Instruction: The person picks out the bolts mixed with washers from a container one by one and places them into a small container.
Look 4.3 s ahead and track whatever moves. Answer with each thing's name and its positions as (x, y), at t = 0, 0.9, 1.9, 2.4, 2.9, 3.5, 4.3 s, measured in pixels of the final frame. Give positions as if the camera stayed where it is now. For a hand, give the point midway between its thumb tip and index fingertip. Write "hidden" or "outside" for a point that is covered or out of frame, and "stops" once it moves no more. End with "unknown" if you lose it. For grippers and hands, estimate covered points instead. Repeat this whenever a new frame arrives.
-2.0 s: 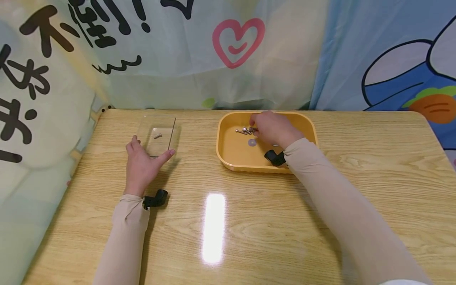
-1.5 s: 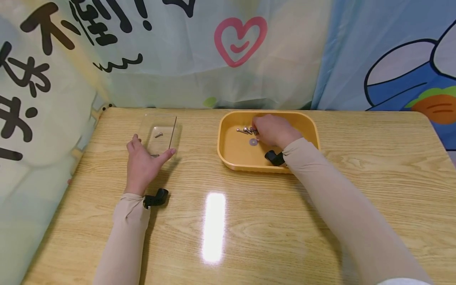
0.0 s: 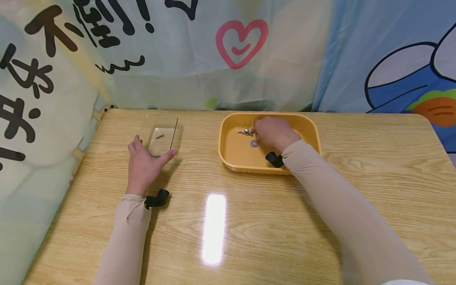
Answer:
short silver bolt: hidden (253, 129) (243, 129) (237, 130) (229, 130) (216, 133) (192, 138)
right hand: (270, 134) (268, 130) (256, 132) (250, 133) (244, 133) (230, 135) (209, 139)

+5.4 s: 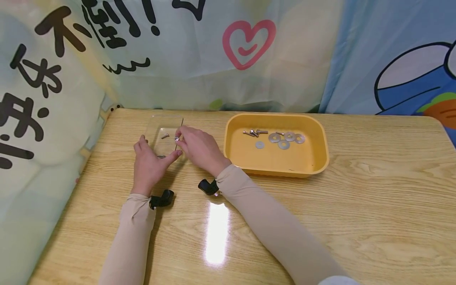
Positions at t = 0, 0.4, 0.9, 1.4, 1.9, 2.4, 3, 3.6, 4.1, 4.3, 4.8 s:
right hand: (195, 140) (191, 141) (193, 142) (192, 141) (196, 140) (206, 139) (218, 133) (234, 126) (247, 125) (252, 125) (259, 126)

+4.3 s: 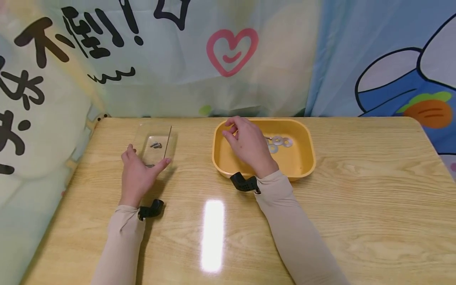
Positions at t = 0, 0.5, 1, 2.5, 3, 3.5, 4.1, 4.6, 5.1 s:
right hand: (239, 130) (247, 130) (252, 134) (252, 140) (257, 142) (261, 144) (263, 150) (263, 150) (260, 147)

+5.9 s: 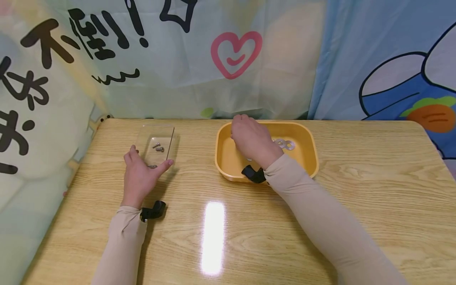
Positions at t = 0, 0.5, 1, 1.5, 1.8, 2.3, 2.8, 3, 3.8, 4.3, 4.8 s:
short silver bolt: hidden (221, 131) (205, 133) (192, 135) (186, 137) (175, 138) (169, 139) (167, 142) (166, 146) (150, 164) (150, 164)
right hand: (249, 134) (238, 134) (223, 137) (209, 138) (204, 139) (194, 140) (187, 141) (185, 143) stops

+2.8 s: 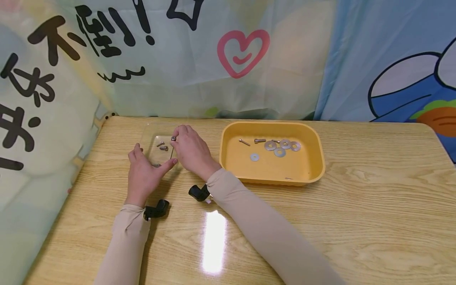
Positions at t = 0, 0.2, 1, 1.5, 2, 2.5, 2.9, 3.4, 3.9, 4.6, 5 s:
short silver bolt: (174, 139) (171, 141) (170, 145) (155, 163) stops
right hand: (191, 140) (189, 142) (188, 146) (188, 145) (188, 143) (198, 140) (209, 139) (219, 137) (231, 136) (250, 129) (259, 126)

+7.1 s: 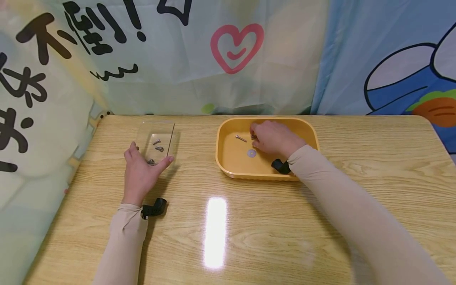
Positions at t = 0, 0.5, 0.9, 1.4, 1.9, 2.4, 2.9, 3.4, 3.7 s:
short silver bolt: (254, 138) (255, 138) (255, 140) (255, 141) (252, 140) (249, 137) (246, 135) (241, 134) (237, 134)
right hand: (266, 140) (268, 140) (269, 142) (268, 143) (265, 140) (263, 137) (260, 137) (256, 137) (253, 136)

